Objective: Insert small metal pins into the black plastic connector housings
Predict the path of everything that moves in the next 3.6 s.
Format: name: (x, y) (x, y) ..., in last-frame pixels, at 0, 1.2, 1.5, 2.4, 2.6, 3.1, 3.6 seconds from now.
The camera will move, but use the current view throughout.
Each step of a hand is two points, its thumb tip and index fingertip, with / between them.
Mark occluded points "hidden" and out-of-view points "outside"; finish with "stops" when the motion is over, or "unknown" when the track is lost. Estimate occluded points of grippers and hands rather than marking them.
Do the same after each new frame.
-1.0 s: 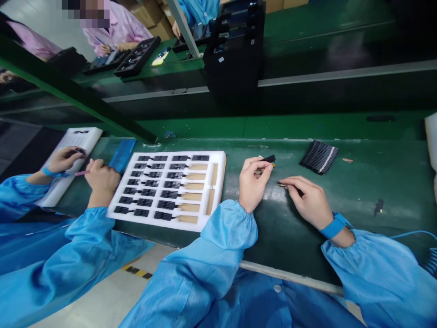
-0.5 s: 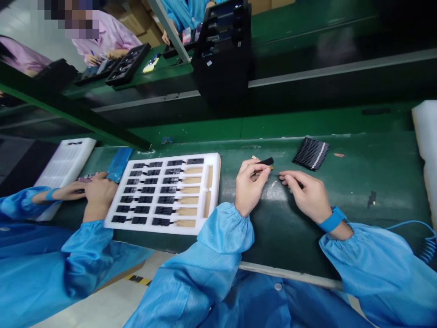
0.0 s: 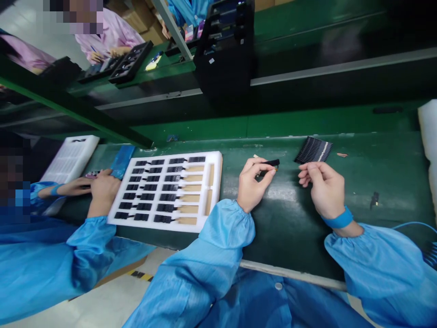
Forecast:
black plastic connector housing: (271, 163) (283, 173) stops
left hand: (275, 171)/(274, 170) (287, 180)/(285, 169) stops
right hand: (309, 162)/(301, 169) (291, 175)/(293, 175) stops

